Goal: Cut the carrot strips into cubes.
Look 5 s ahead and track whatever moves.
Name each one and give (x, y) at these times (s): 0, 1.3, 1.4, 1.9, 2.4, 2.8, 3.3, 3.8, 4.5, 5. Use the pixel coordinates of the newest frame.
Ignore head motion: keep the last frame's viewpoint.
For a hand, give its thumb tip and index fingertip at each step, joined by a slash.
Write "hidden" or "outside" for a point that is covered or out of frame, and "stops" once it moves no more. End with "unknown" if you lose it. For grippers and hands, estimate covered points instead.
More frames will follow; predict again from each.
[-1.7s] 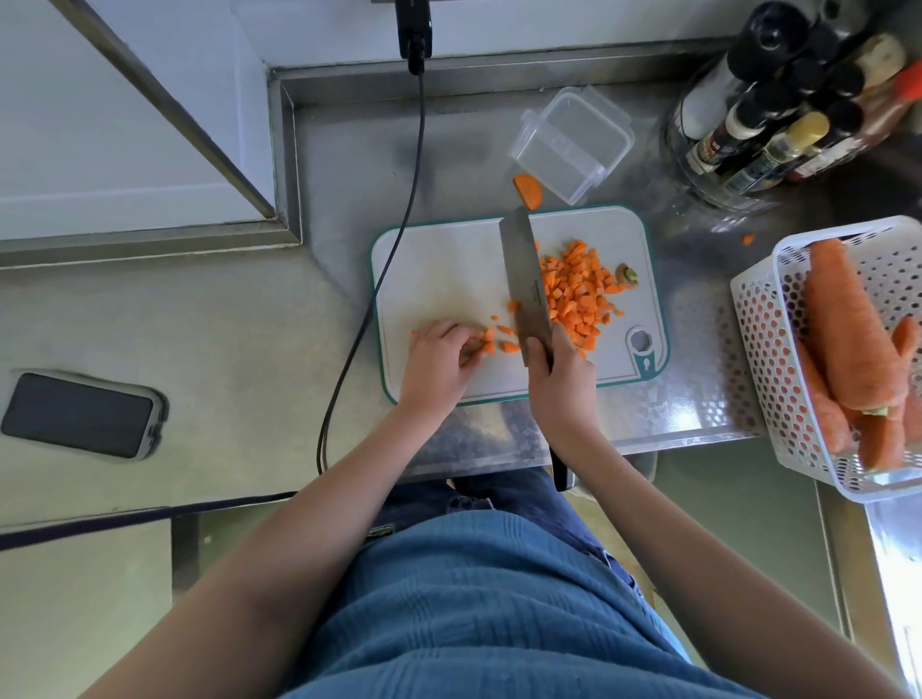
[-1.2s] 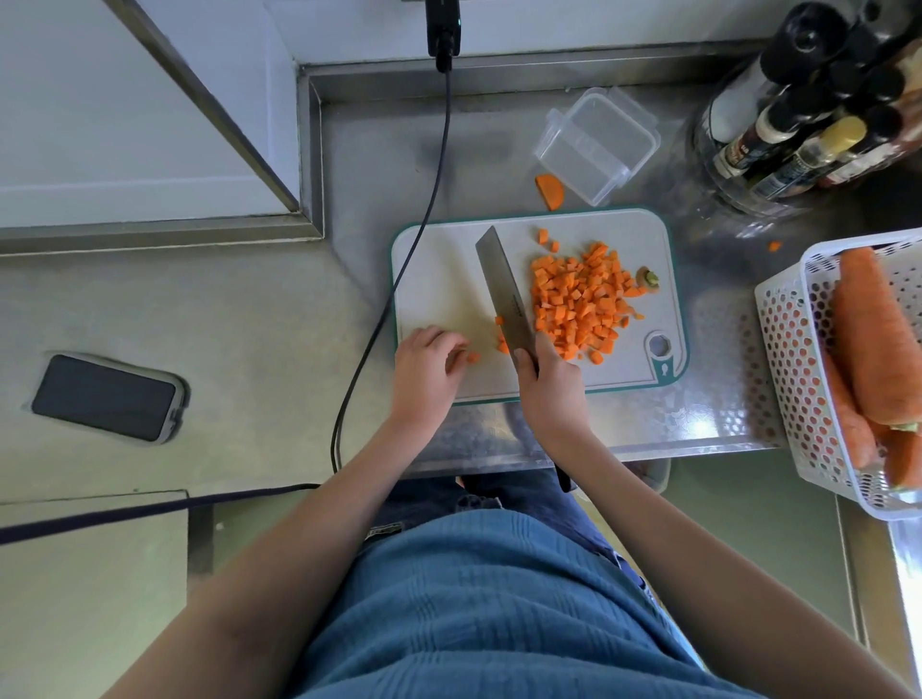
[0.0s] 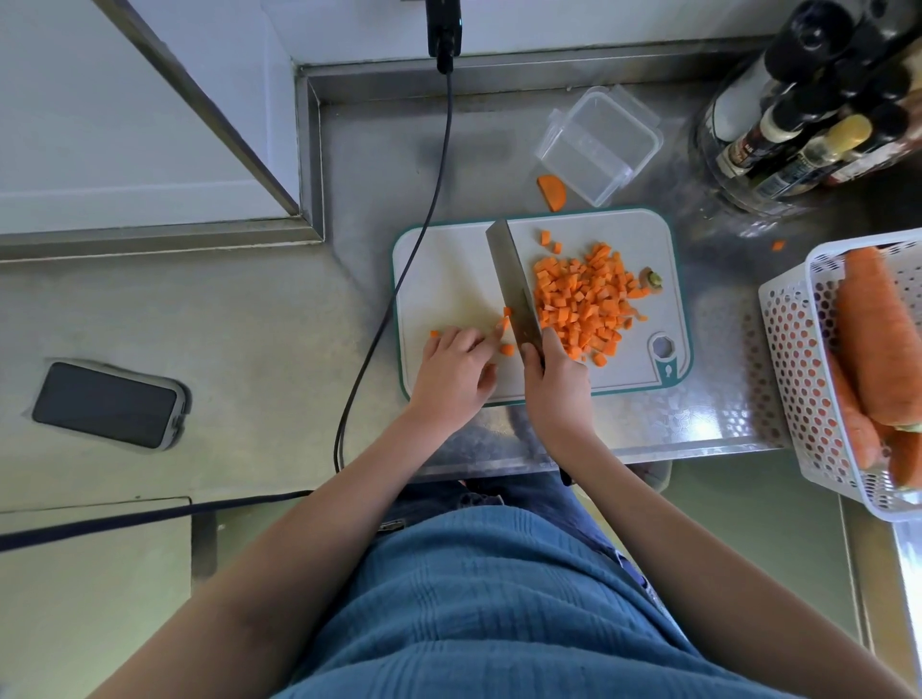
kitchen knife with black handle: (523, 314) (522, 323) (519, 328) (508, 333) (476, 341) (512, 335) (491, 340) (491, 340) (559, 334) (530, 352)
short carrot strips: (501, 333) (501, 333) (501, 333) (501, 333) (501, 333) (471, 363) (479, 354) (481, 351) (511, 340) hidden
left hand: (487, 374)/(496, 339) (449, 354)/(465, 343) (440, 358)/(454, 347) (428, 365)/(438, 344) (426, 373)/(420, 346) (464, 354)/(464, 344) (434, 365)/(440, 349) (464, 368)/(473, 348) (493, 375)/(491, 326) (430, 382)/(445, 365)
right hand: (527, 343)/(529, 353) (534, 357)/(540, 371) (531, 362)/(535, 375) (526, 366)/(531, 377) (493, 370)/(508, 386) (527, 369)/(530, 380) (506, 372)/(508, 382) (505, 370)/(512, 384) (561, 345)/(551, 345) (544, 373)/(548, 390)

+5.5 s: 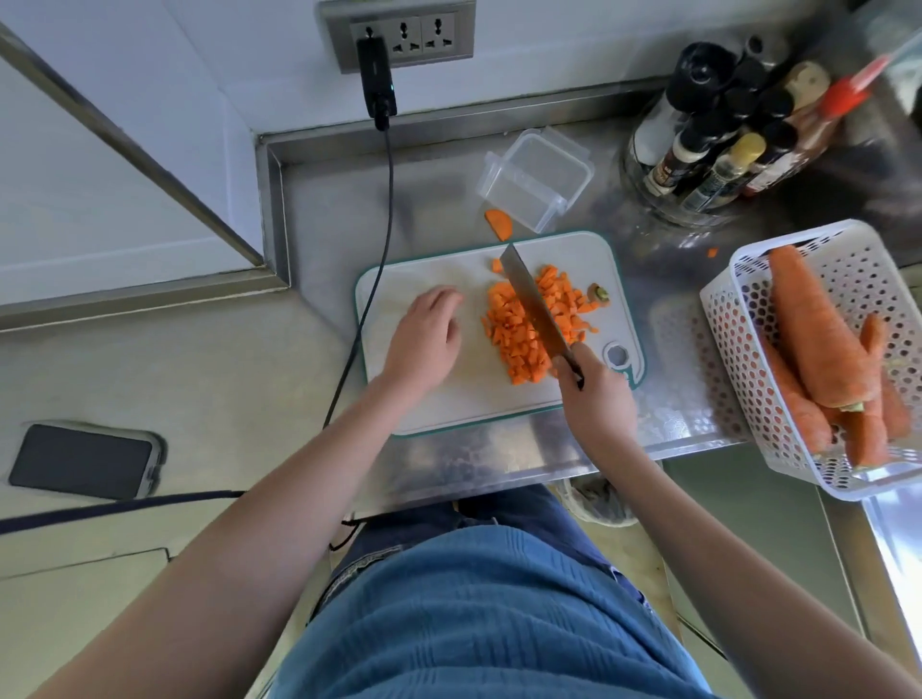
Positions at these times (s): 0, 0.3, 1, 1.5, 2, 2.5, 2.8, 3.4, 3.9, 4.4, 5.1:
kitchen knife with black handle: (549, 331) (565, 333) (586, 365) (567, 356) (565, 365) (533, 339) (507, 341) (460, 344) (453, 340) (461, 344) (445, 343)
half-round carrot slice: (498, 223) (498, 223) (498, 223) (498, 223) (501, 233) (460, 341) (453, 354) stops
left hand: (447, 324)/(457, 305) (505, 233)/(510, 227) (585, 341)/(579, 329) (488, 251)/(495, 239) (487, 232)/(504, 219) (457, 340)/(450, 324) (443, 346)/(438, 339) (433, 393)/(446, 366) (428, 411)/(446, 373) (423, 403)/(436, 370) (427, 410)/(441, 367)
right hand: (560, 357)/(563, 368) (596, 374)/(601, 346) (588, 379)/(609, 342) (595, 390)/(613, 358) (585, 402)/(609, 368) (548, 370)/(565, 356) (524, 372)/(531, 362) (484, 379)/(482, 371) (481, 378)/(476, 361) (476, 368)/(476, 361) (477, 390)/(465, 355)

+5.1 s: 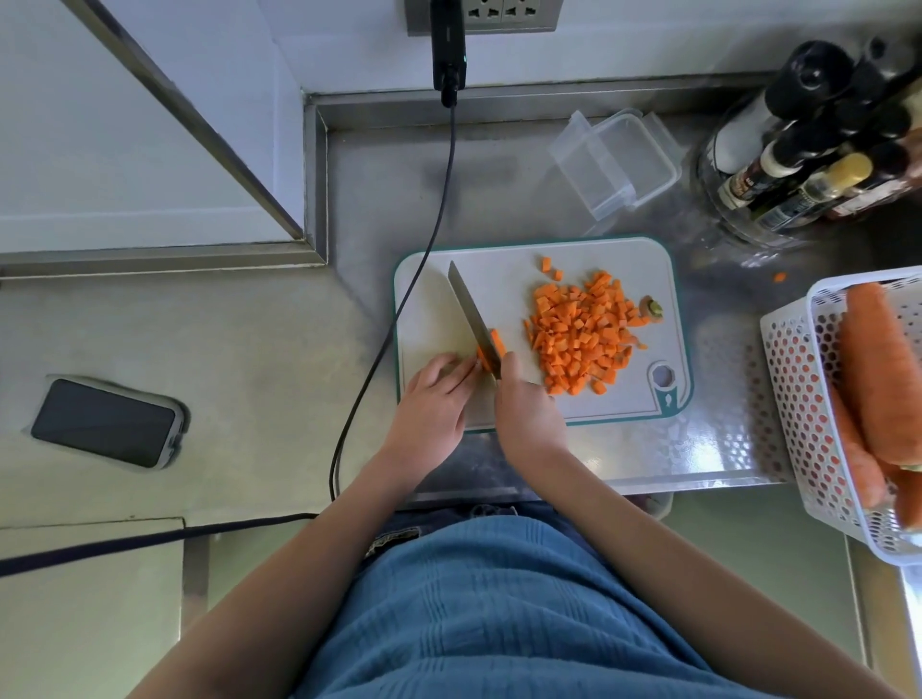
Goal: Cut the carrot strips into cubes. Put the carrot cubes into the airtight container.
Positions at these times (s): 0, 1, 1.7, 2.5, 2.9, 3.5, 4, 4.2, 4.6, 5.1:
kitchen knife with black handle: (484, 343) (550, 364) (509, 336) (501, 340) (498, 346) (530, 344) (545, 364) (545, 352) (592, 360) (634, 366)
clear plastic container with hinged lid: (619, 163) (619, 163) (619, 163) (619, 163) (619, 163) (619, 163) (619, 163) (619, 163) (635, 165) (575, 159)
half-round carrot slice: (491, 350) (500, 363) (488, 368) (486, 367) (482, 365) (500, 368) hidden hidden hidden hidden
left hand: (457, 409)/(477, 367) (493, 379)/(499, 357) (488, 379)/(486, 369) (482, 376)/(476, 370) (469, 378)/(467, 358) (500, 371)/(499, 367) (436, 372)/(437, 358) (447, 333)/(446, 316) (562, 178)/(625, 121) (547, 247)/(566, 238)
right hand: (512, 395)/(505, 358) (554, 380)/(562, 392) (520, 368)/(521, 364) (516, 376)/(520, 350) (510, 384)/(514, 373) (541, 378)/(540, 365) (555, 389)/(558, 394) (559, 391)/(565, 399) (593, 387)/(596, 402) (630, 392)/(638, 410)

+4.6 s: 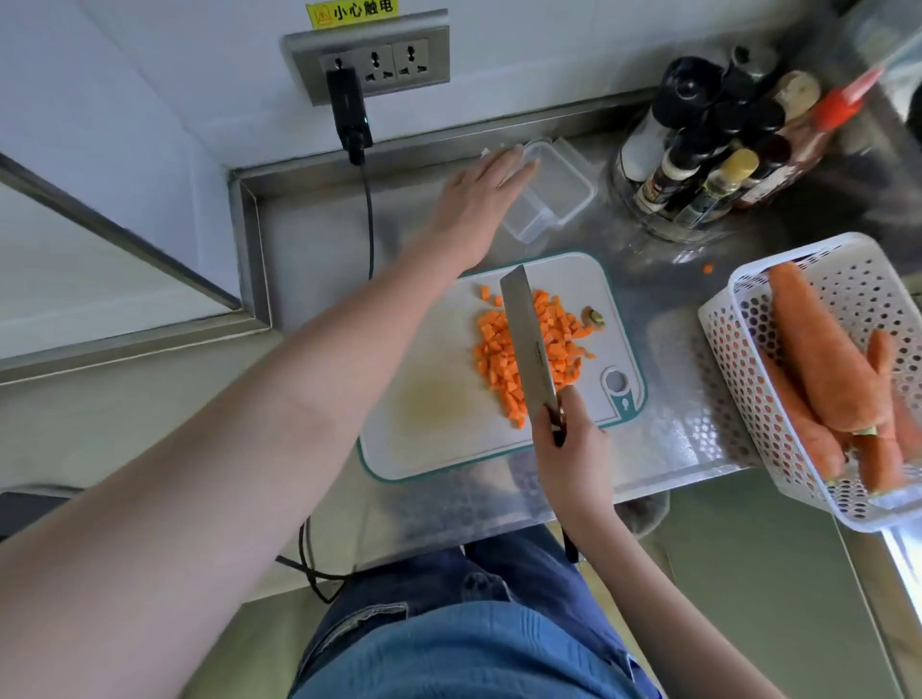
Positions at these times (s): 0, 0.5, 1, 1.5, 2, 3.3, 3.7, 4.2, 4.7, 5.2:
kitchen knife with black handle: (537, 380) (579, 380) (580, 393) (605, 392) (607, 392) (639, 360) (641, 354) (610, 372) (599, 378) (594, 384)
clear plastic container with hinged lid: (545, 190) (484, 196) (381, 364) (355, 379) (396, 373) (380, 373) stops
left hand: (482, 212)/(528, 152) (477, 279)/(492, 269) (428, 443)/(444, 406) (448, 367)/(428, 369) (477, 391)/(466, 369) (522, 372)/(528, 348) (535, 377)/(544, 338) (546, 368)/(498, 318) (563, 356)/(532, 312) (583, 343)/(567, 325)
right hand: (543, 407)/(549, 422) (581, 405)/(589, 423) (580, 411)/(589, 428) (617, 390)/(610, 416) (619, 395)/(615, 420) (658, 362)/(652, 388) (655, 351)/(651, 372) (626, 381)/(628, 403) (611, 377)/(607, 404) (601, 383)/(594, 401)

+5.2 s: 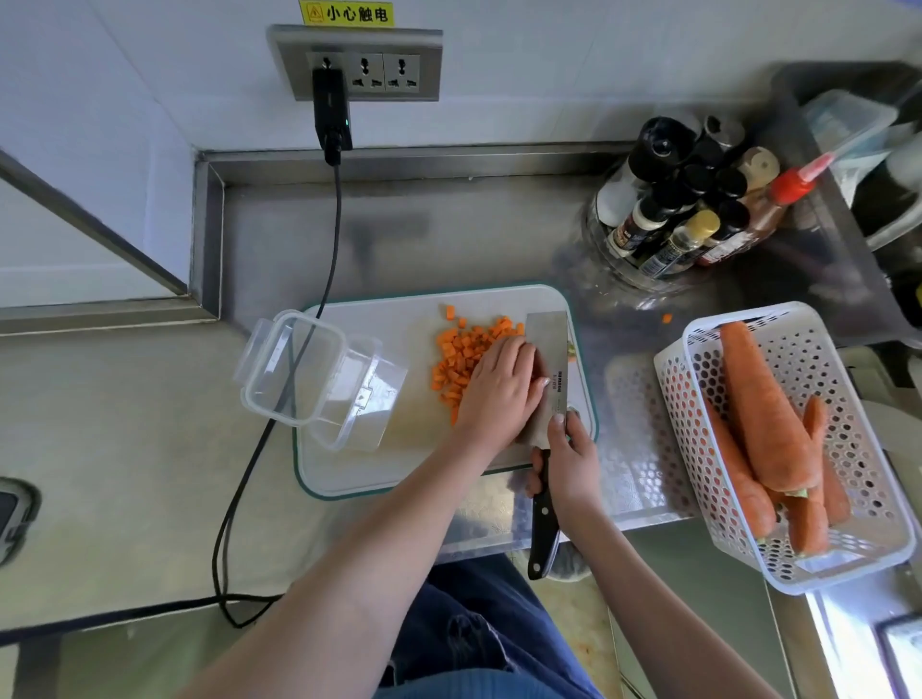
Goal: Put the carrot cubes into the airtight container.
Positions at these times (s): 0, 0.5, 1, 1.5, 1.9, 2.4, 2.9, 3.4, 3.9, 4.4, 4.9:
kitchen knife with black handle: (547, 418) (565, 415) (556, 422) (563, 425) (524, 434) (536, 416) (507, 394) (361, 425) (423, 449) (430, 447) (432, 450)
pile of carrot cubes: (478, 360) (502, 371) (480, 367) (492, 377) (486, 361) (486, 349) (494, 327) (351, 341) (411, 366) (416, 355) (431, 366)
left hand: (541, 375)/(528, 355) (493, 361)/(481, 334) (516, 370)/(521, 335) (487, 370)/(480, 338) (522, 377)/(510, 340) (530, 361)/(523, 363) (496, 334)/(486, 339) (349, 353)/(338, 359) (396, 384)/(390, 388) (393, 362)/(401, 346) (430, 384)/(425, 344)
right hand: (555, 418)/(545, 435) (575, 419)/(567, 450) (569, 425)/(558, 449) (573, 428)/(562, 454) (531, 425)/(519, 451) (540, 418)/(527, 444) (509, 401)/(497, 435) (371, 420)/(357, 454) (434, 450)/(424, 477) (443, 454)/(439, 485) (447, 454)/(439, 485)

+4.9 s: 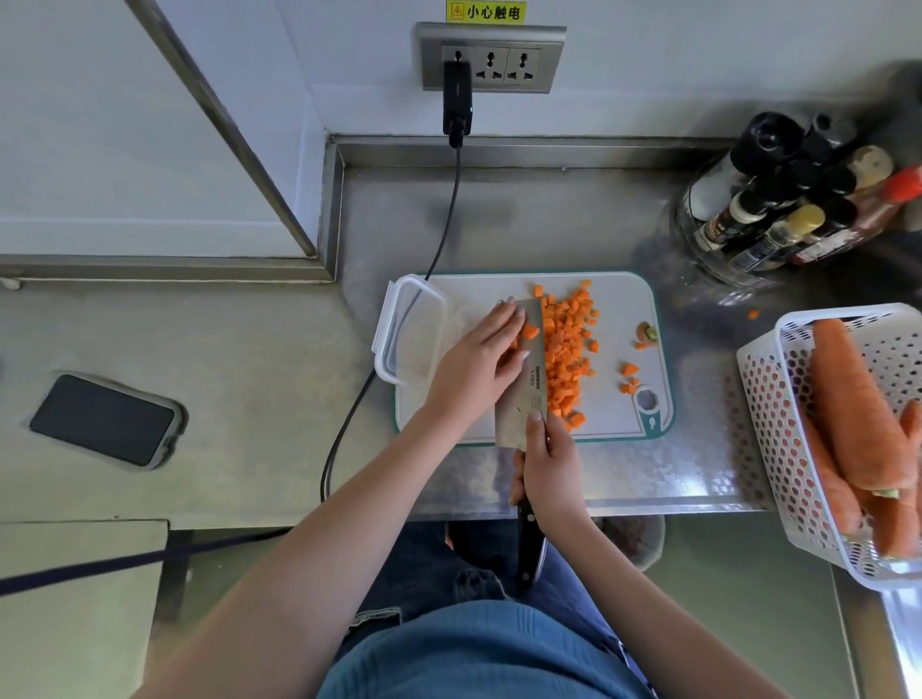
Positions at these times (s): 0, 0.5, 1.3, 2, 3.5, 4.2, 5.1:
kitchen knife with black handle: (521, 409) (522, 405) (675, 384) (664, 401) (624, 362) (593, 410) (532, 370)
pile of carrot cubes: (523, 336) (564, 346) (564, 346) (564, 346) (564, 352) (577, 350) (555, 345)
left hand: (524, 349)/(520, 315) (489, 360)/(511, 335) (535, 450)/(556, 428) (563, 385)/(559, 382) (571, 403)/(571, 384) (606, 369)/(589, 335) (531, 312)/(522, 322)
right hand: (535, 415)/(527, 441) (536, 410)/(526, 437) (687, 386)/(672, 417) (679, 402)/(664, 431) (642, 368)/(647, 388) (601, 410)/(578, 435) (541, 367)/(518, 391)

